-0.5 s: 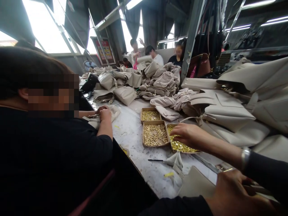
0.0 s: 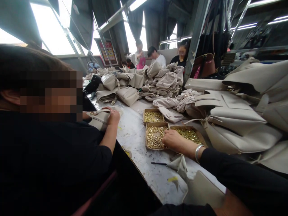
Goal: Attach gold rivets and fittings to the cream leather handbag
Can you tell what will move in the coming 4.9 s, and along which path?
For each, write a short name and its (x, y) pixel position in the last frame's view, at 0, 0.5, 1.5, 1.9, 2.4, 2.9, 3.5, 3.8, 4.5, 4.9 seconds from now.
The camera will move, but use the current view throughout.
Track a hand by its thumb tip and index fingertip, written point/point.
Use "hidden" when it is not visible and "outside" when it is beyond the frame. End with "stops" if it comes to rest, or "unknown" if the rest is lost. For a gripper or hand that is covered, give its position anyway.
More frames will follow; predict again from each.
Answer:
right hand: (166, 141)/(166, 144) (173, 130)/(172, 133) outside outside outside outside outside outside outside outside

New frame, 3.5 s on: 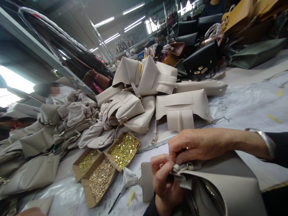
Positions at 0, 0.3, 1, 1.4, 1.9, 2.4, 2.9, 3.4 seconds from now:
right hand: (176, 165)/(177, 169) (175, 166)/(181, 169) (177, 164)/(180, 168) (177, 164)/(188, 166) (180, 166)/(177, 168) (177, 166)/(184, 170) (181, 166)/(180, 168) (179, 165)/(187, 168)

